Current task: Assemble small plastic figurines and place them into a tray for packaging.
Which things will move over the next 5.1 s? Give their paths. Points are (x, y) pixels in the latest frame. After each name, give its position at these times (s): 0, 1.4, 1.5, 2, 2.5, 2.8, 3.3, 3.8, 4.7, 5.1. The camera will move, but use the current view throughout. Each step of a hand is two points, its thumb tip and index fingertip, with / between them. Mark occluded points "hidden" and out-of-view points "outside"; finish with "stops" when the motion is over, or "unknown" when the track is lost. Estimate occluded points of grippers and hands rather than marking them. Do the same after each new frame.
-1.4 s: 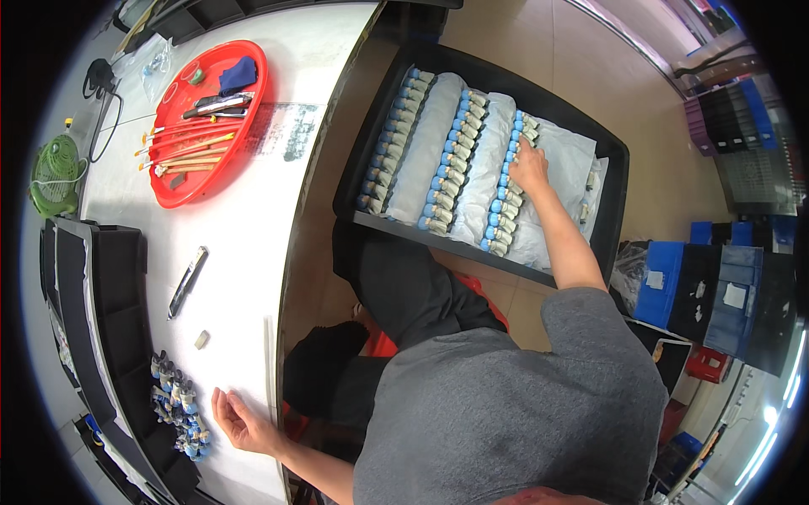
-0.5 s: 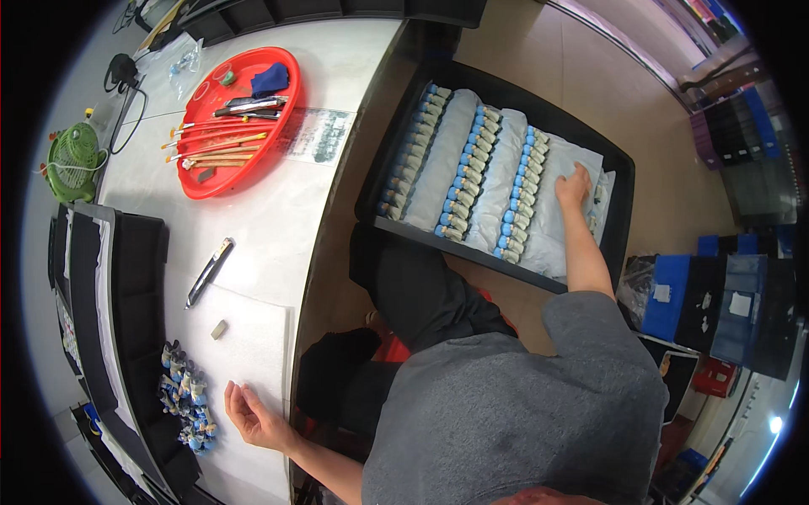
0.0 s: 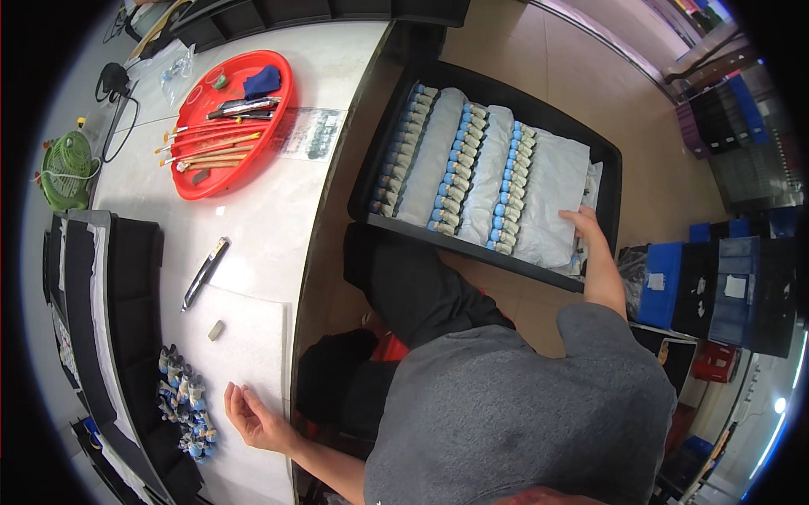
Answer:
white tissue paper sheet: (554, 199) (513, 171) (512, 177) (519, 189) (545, 175) (510, 181) (512, 185) (508, 171) (444, 394) (444, 394)
left hand: (244, 395)/(234, 388) (246, 396)/(239, 389) (246, 395)/(239, 388) (245, 394)/(236, 387) (244, 394)/(235, 387) (244, 392)/(236, 384) (248, 386)/(240, 378) (251, 384)/(243, 375) (238, 407)/(225, 404) (175, 447)/(176, 441)
right hand: (561, 213)/(564, 211) (493, 231)/(493, 206) (480, 230)/(484, 206) (472, 225)/(468, 208) (537, 167)/(544, 159) (491, 141)/(501, 127) (503, 156)/(500, 145) (495, 236)/(514, 229) (299, 294)/(284, 292) (250, 405)/(237, 402)

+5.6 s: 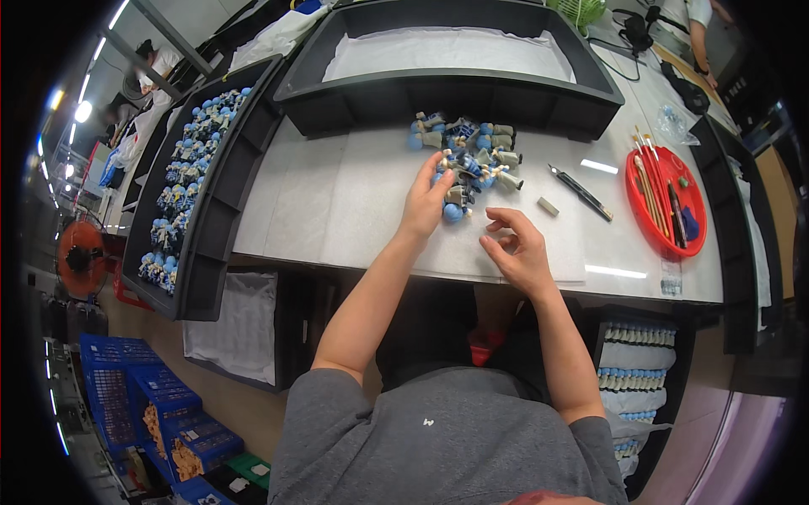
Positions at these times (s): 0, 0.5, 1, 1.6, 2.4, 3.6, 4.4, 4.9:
blue-haired plastic figurine: (458, 202) (458, 202) (490, 213) (516, 233) (520, 229) (586, 472) hidden hidden
left hand: (449, 171)/(448, 159) (438, 219)/(442, 195) (479, 211)/(482, 198) (500, 207)/(512, 206) (507, 225)/(509, 202) (483, 217)/(489, 202) (484, 219)/(489, 202) (467, 226)/(471, 211)
right hand: (485, 241)/(488, 215) (490, 239)/(492, 216) (504, 228)/(529, 193) (543, 234)/(535, 218) (525, 250)/(553, 207) (576, 473)/(587, 469) (554, 450)/(559, 448) (588, 455)/(593, 456)

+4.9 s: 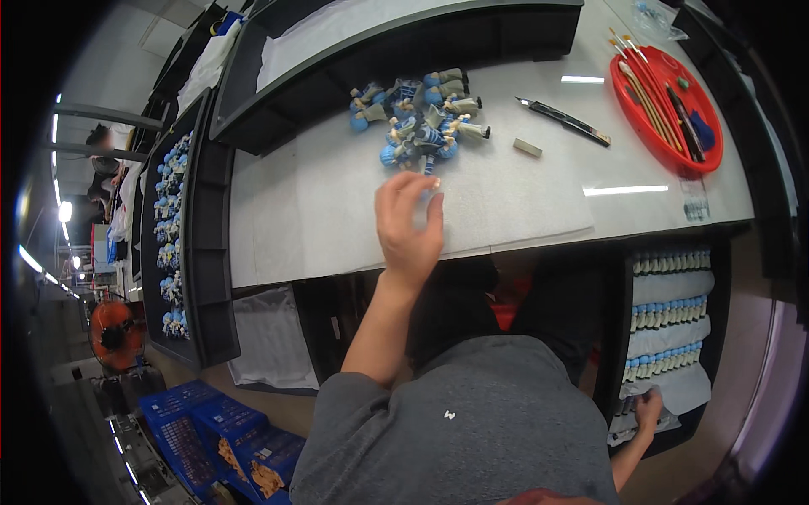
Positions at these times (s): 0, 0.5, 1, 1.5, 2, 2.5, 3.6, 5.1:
blue-haired plastic figurine: (429, 169) (487, 195) (506, 198) (499, 192) (555, 214) (631, 422) hidden hidden
left hand: (435, 196)/(431, 179) (461, 183)/(467, 168) (485, 185)/(494, 171) (484, 200)/(475, 164) (458, 192)/(457, 165) (452, 186)/(457, 167) (476, 216)/(486, 208) (480, 187)/(478, 174)
right hand: (638, 398)/(643, 398) (617, 260)/(616, 251) (520, 205)/(512, 178) (507, 224)/(518, 167) (586, 241)/(593, 215) (626, 425)/(636, 419) (675, 404)/(685, 398) (501, 213)/(502, 172)

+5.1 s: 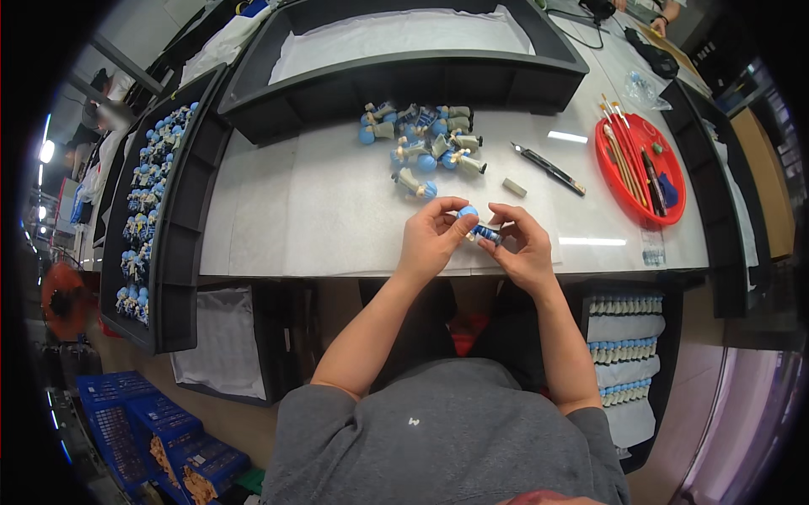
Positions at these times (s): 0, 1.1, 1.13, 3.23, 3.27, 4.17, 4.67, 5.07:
blue-haired plastic figurine: (480, 227) (651, 327) (666, 355) hidden hidden hidden hidden hidden
blue-haired plastic figurine: (415, 184) (415, 184) (415, 184) (427, 194) (428, 192) (467, 226) (470, 223) (565, 272)
left hand: (469, 217)/(467, 205) (438, 213)/(438, 191) (437, 213)/(438, 191) (409, 202)/(433, 184) (415, 202)/(436, 182) (462, 218)/(462, 199) (459, 231)/(456, 199) (422, 214)/(427, 192)
right hand: (483, 243)/(490, 206) (640, 345)/(653, 330) (659, 366)/(672, 354) (590, 285)/(604, 271) (577, 281)/(589, 267) (485, 244)/(488, 206) (493, 230)/(492, 204) (562, 284)/(571, 264)

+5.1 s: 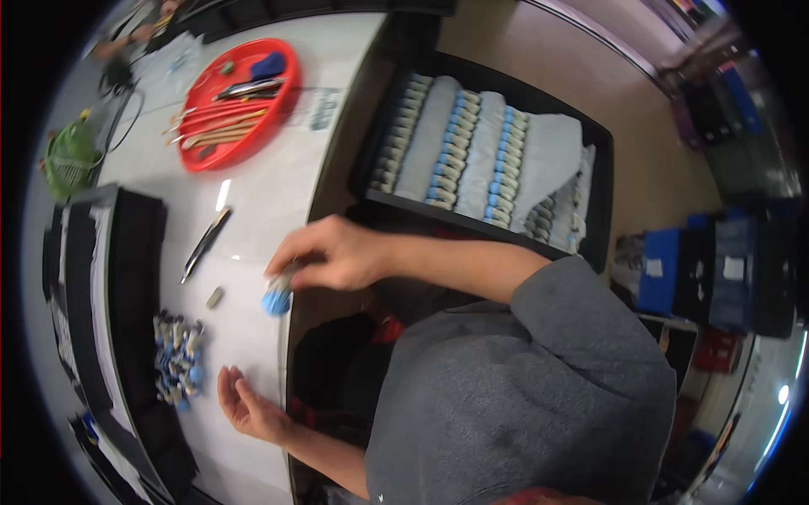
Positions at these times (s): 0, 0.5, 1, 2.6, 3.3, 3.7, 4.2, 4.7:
bunch of blue-haired figurines: (178, 360) (178, 360) (178, 360) (178, 360) (178, 360) (178, 360) (178, 360) (184, 334)
blue-haired plastic figurine: (279, 293) (570, 204) (536, 206) hidden hidden hidden hidden hidden
left hand: (238, 385)/(221, 375) (235, 376)/(224, 366) (234, 380)/(224, 370) (249, 353)/(241, 347) (248, 353)/(239, 348) (250, 355)/(242, 349) (257, 363)/(247, 360) (162, 362)/(158, 377)
right hand: (302, 284)/(279, 272) (571, 206)/(571, 198) (533, 210)/(532, 201) unknown

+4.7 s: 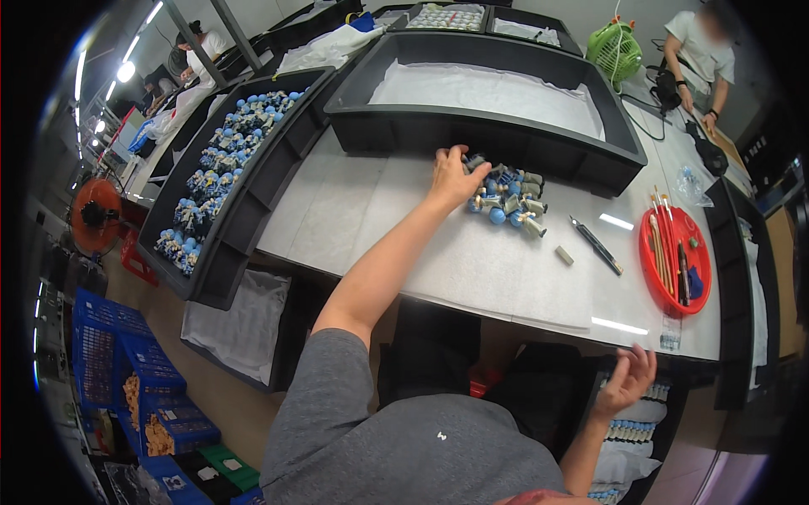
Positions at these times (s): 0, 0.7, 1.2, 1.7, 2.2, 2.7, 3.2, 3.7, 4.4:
left hand: (487, 164)/(462, 149) (530, 204)/(523, 179) (442, 169)/(444, 156) (456, 225)/(446, 196) (460, 219)/(449, 190) stops
right hand: (628, 362)/(651, 349) (539, 273)/(537, 262) (536, 268)/(534, 255) (542, 266)/(540, 253) (547, 257)/(546, 245) stops

